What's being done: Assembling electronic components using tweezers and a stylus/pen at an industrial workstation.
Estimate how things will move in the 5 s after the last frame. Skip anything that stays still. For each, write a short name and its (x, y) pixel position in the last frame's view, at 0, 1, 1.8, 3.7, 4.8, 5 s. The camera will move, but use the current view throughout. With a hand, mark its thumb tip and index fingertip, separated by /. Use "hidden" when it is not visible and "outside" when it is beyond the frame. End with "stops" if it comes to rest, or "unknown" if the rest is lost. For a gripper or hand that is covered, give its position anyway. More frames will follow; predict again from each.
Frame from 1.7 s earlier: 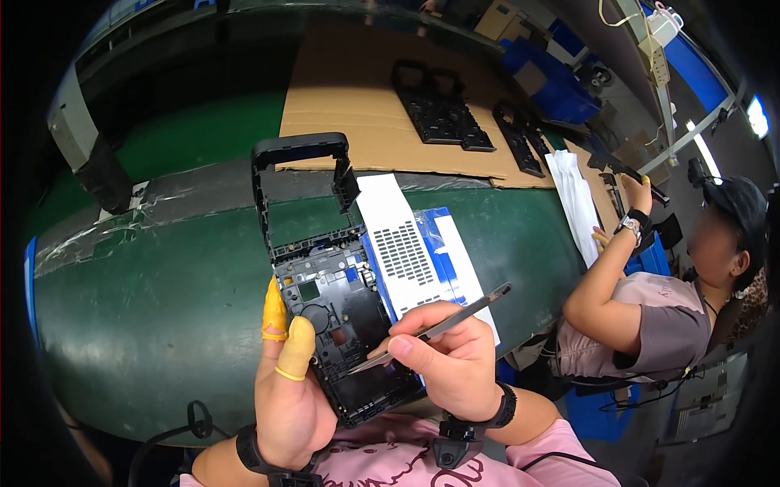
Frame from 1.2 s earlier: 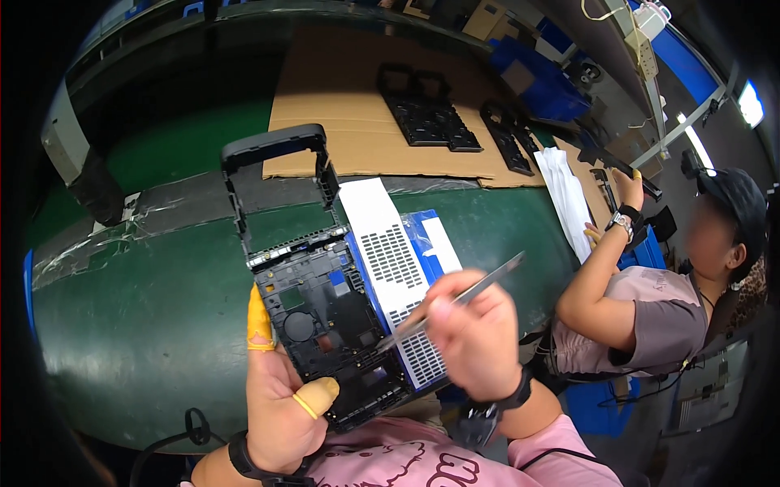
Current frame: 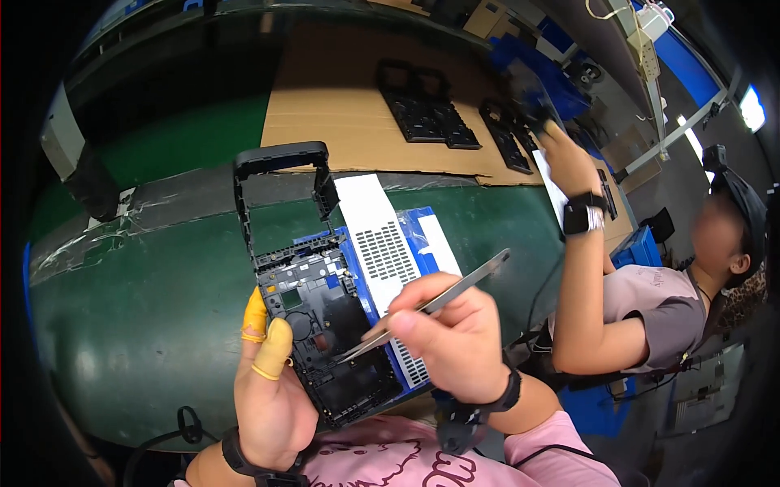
metal tweezers: (427, 307) (404, 306) (537, 301) (447, 240) (388, 342) (389, 343)
black plastic device housing: (319, 304) (314, 307) (237, 146) (105, 139) stops
black plastic device housing: hidden (357, 114) (357, 114) (300, 296) (279, 313) (281, 310)
left hand: (281, 319)/(284, 276) (281, 326)/(282, 279) (238, 145)/(245, 128) (300, 336)/(284, 278) (253, 317)/(273, 280) unknown
right hand: (396, 322)/(394, 304) (368, 319)/(366, 302) (530, 295)/(530, 293) (422, 245)/(423, 240) (354, 362)/(352, 343) (352, 363)/(350, 344)

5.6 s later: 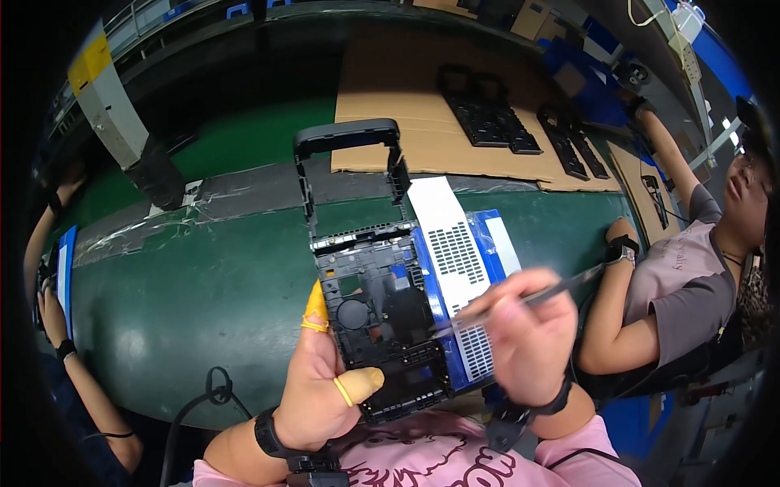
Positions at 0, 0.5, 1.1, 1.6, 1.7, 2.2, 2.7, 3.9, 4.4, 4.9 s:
metal tweezers: (518, 304) (512, 256) (513, 247) (511, 282) (496, 307) (462, 307) (463, 308) (581, 323) (584, 298) (502, 239)
black plastic device housing: (375, 292) (382, 288) (392, 290) (384, 295) (387, 298) (384, 305) (387, 308) (208, 127) stops
black plastic device housing: hidden hidden hidden hidden hidden hidden (433, 126) (423, 122) (343, 112) (372, 297)
left hand: (390, 376)/(352, 267) (321, 295)/(353, 268) (336, 297)/(361, 269) (337, 299)/(367, 274) (337, 299)/(368, 274) (346, 310)/(370, 279) (346, 310)/(369, 279) (410, 108)/(389, 108) (323, 92)/(337, 104) (277, 296)/(316, 277)
right hand: (501, 302)/(501, 292) (493, 256)/(494, 252) (492, 246)/(493, 243) (491, 285)/(492, 274) (469, 313)/(471, 297) (430, 318)/(433, 305) (427, 320)/(430, 307) (582, 314)/(580, 319) (566, 295)/(568, 291) (475, 243)/(476, 240)

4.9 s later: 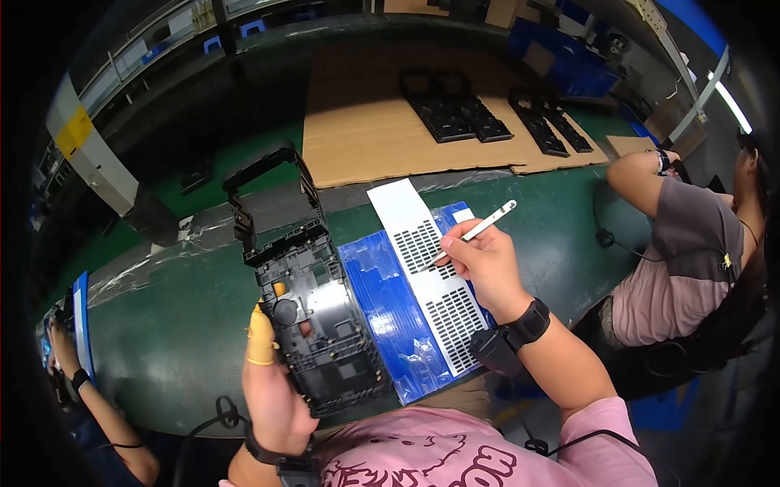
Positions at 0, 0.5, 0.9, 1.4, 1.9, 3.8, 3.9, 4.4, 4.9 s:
metal tweezers: (473, 233) (466, 229) (467, 273) (403, 313) (397, 308) (402, 291) (399, 292) (394, 290) (429, 283)
black plastic device housing: (311, 298) (283, 283) (310, 283) (279, 286) (274, 285) (307, 288) (303, 290) (287, 288) (287, 291)
left hand: (257, 309)/(291, 290) (300, 312)/(300, 290) (318, 295)/(330, 273) (285, 302)/(297, 278) (283, 305)/(292, 279) (295, 302)/(311, 279) (294, 305)/(311, 282) (289, 304)/(312, 279) (319, 318)/(308, 278)
right hand: (445, 240)/(447, 237) (447, 235)/(448, 234) (451, 275)/(457, 266) (381, 325)/(381, 305) (372, 321)/(372, 302) (373, 305)/(373, 293) (371, 307)/(371, 295) (368, 303)/(371, 291) (416, 281)/(418, 272)

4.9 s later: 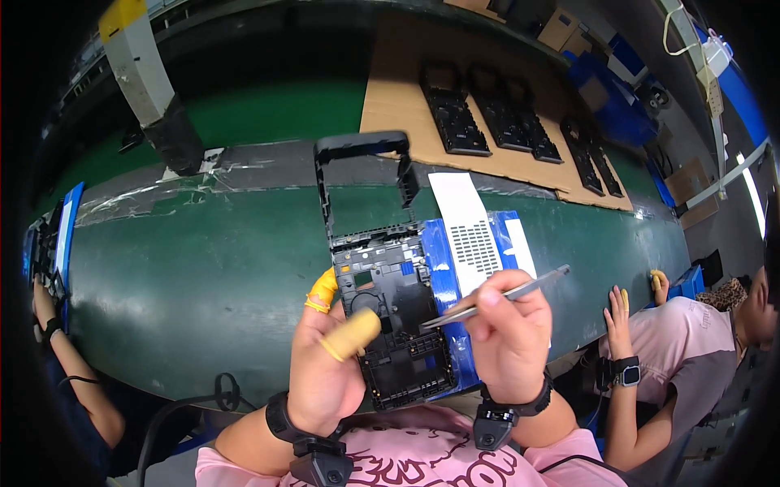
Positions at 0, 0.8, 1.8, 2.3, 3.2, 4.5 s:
metal tweezers: (496, 300) (594, 322) (538, 249) (550, 300) (490, 348) (542, 249)
black plastic device housing: (385, 290) (341, 74) (341, 74) (341, 74) (341, 74) hidden
black plastic device housing: (453, 113) (449, 118) (431, 287) (404, 298) (397, 295) (371, 283)
left hand: (372, 313)/(358, 262) (439, 110)/(418, 107) (405, 313)/(391, 260) (351, 307)/(370, 275) (364, 309)/(368, 265) (329, 296)/(338, 253)
right hand: (485, 295)/(487, 285) (586, 315)/(586, 312) (515, 249)/(517, 243) (509, 309)/(515, 291) (453, 354)/(457, 337) (517, 247)/(519, 243)

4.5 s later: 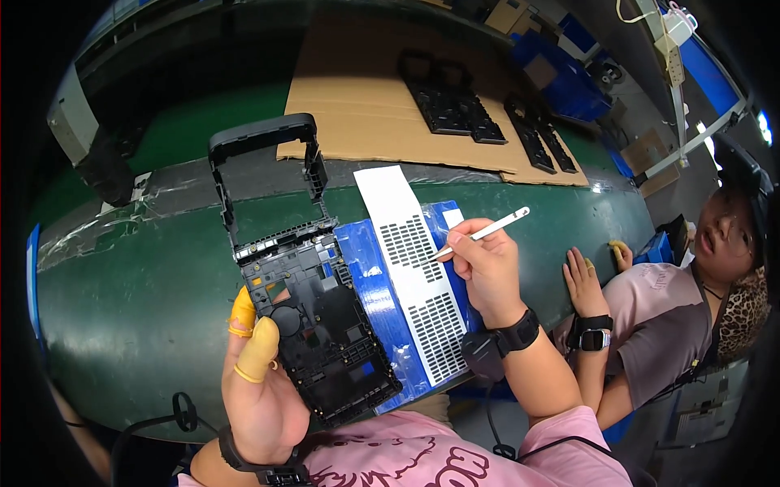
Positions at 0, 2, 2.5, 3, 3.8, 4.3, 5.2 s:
metal tweezers: (480, 234) (404, 311) (399, 307) (399, 311) (420, 314) (518, 314) (536, 228)
black plastic device housing: (305, 298) hidden hidden (314, 317) (322, 316) hidden hidden
black plastic device housing: (431, 97) (431, 97) (431, 97) (431, 97) (431, 97) (431, 97) (392, 102)
right hand: (454, 235)/(456, 231) (376, 323)/(375, 309) (370, 315)/(371, 303) (369, 321)/(369, 308) (417, 306)/(411, 301) (509, 310)/(506, 306) (513, 231)/(509, 229)

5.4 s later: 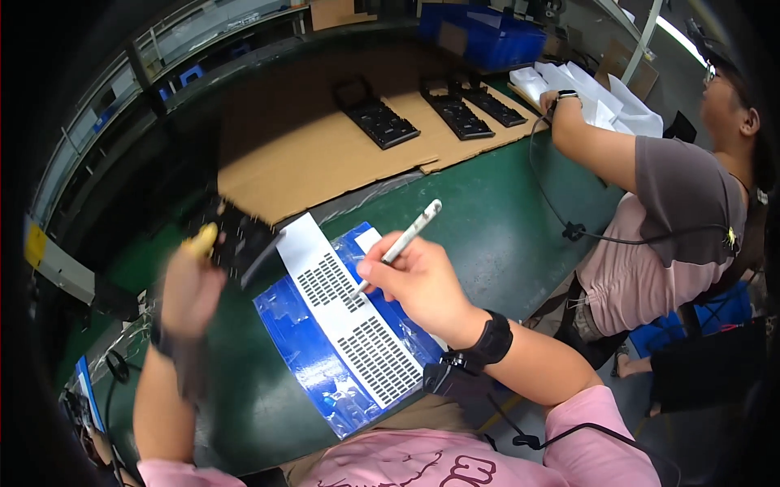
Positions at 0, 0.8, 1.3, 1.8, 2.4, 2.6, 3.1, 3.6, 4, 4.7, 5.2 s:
metal tweezers: (397, 247) (397, 264) (313, 368) (311, 370) (369, 258) (375, 244) (376, 244) (294, 347) (293, 343) (291, 343) (406, 245)
black plastic device housing: (238, 231) (232, 351) (220, 366) (221, 369) (231, 359) (219, 351) (218, 358) (229, 365) (231, 366) (229, 368) (239, 370)
left hand: (205, 228)/(216, 222) (225, 365)/(228, 339) (221, 367)/(230, 337) (222, 370)/(230, 339) (275, 417)/(227, 340) (248, 406)/(222, 344) (216, 375)/(227, 344) (229, 373)/(239, 340) (230, 373)/(240, 341) (228, 376)/(237, 341) (261, 395)/(245, 345)
right hand: (368, 265)/(371, 260) (378, 277)/(377, 272) (297, 383)/(294, 369) (296, 383)/(292, 371) (347, 266)/(350, 261) (356, 255)/(357, 250) (358, 256)/(359, 252) (281, 365)/(276, 350) (279, 358)/(277, 347) (275, 361)/(273, 349) (390, 242)/(390, 240)

